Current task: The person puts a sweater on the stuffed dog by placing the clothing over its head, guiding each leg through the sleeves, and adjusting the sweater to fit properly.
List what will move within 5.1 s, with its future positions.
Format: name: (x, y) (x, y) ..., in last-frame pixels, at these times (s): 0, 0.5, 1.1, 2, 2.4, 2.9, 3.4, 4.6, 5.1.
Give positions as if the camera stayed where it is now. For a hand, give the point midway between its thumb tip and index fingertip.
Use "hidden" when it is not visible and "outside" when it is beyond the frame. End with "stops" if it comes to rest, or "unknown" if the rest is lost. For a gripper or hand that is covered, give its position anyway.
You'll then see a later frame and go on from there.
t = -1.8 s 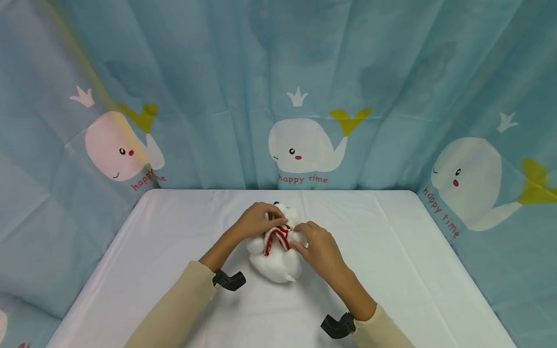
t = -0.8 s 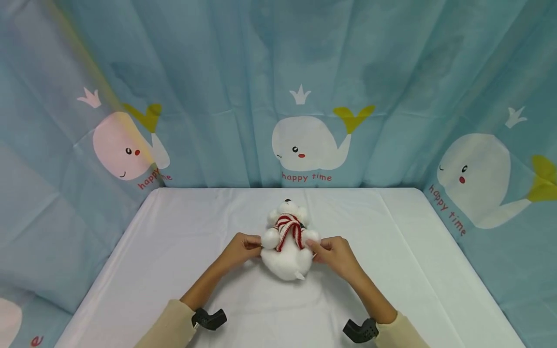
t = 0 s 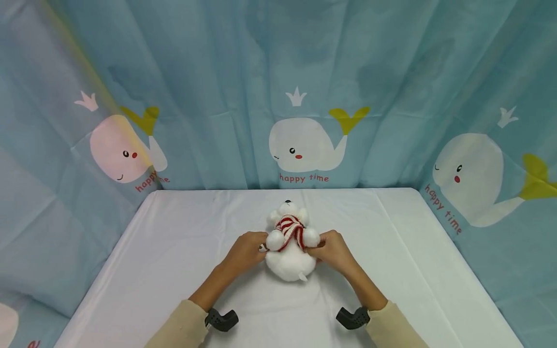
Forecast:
white stuffed dog: (291, 245) (285, 245) (285, 244) (289, 227) (285, 250) (289, 245) (290, 235) stops
red and white striped sweater: (291, 230) (286, 242) (285, 239) (281, 232) (285, 236) (289, 238) (290, 227) (288, 228) (287, 232)
left hand: (264, 252) (240, 255) (263, 231) (273, 224) (274, 225) (272, 224) (264, 228) (262, 234) (272, 230)
right hand: (301, 254) (318, 261) (310, 233) (274, 253) (278, 233) (299, 230) (305, 226) (309, 237) (296, 230)

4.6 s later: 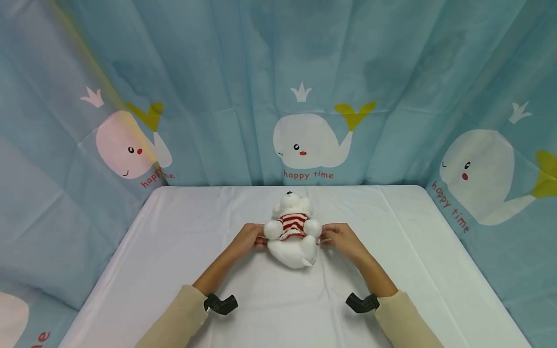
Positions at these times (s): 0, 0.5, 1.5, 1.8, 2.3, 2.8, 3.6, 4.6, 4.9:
white stuffed dog: (292, 232) (291, 234) (292, 210) (293, 212) (290, 229) (288, 234) (292, 233) (290, 236) (291, 238)
left hand: (266, 231) (276, 227) (276, 214) (275, 216) (274, 231) (272, 235) (286, 227) (283, 232) (277, 231)
right hand: (313, 234) (300, 227) (299, 216) (300, 221) (298, 235) (296, 227) (298, 221) (291, 257) (304, 254)

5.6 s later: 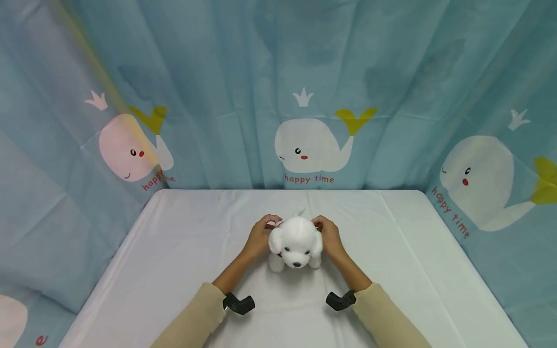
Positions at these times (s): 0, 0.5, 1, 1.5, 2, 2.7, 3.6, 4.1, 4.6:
red and white striped sweater: (278, 227) (280, 250) (286, 254) (292, 259) (298, 263) (282, 256) (294, 225) (288, 225) (282, 227)
left hand: (276, 228) (273, 222) (270, 220) (282, 229) (275, 224) (277, 226) (267, 235) (269, 249) (267, 251)
right hand: (304, 230) (304, 224) (297, 229) (296, 232) (298, 232) (306, 236) (311, 234) (301, 255) (295, 243)

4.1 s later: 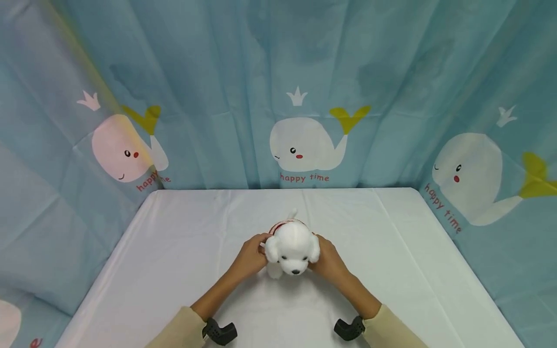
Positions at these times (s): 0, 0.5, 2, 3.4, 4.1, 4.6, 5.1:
red and white striped sweater: (284, 223) (278, 225) (289, 221) (298, 225) (297, 225) (302, 227) (290, 209)
left hand: (265, 248) (263, 250) (273, 253) (283, 240) (270, 253) (277, 262) (278, 240)
right hand: (297, 253) (291, 241) (299, 258) (300, 230) (300, 248) (295, 252) (299, 235)

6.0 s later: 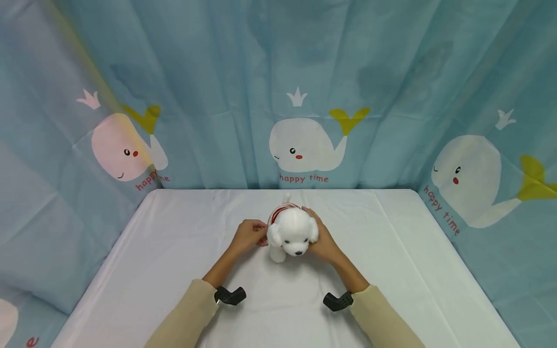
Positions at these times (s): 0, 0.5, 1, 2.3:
left hand: (263, 231) (258, 228) (274, 239) (274, 238)
right hand: (294, 225) (300, 228) (303, 236) (300, 239)

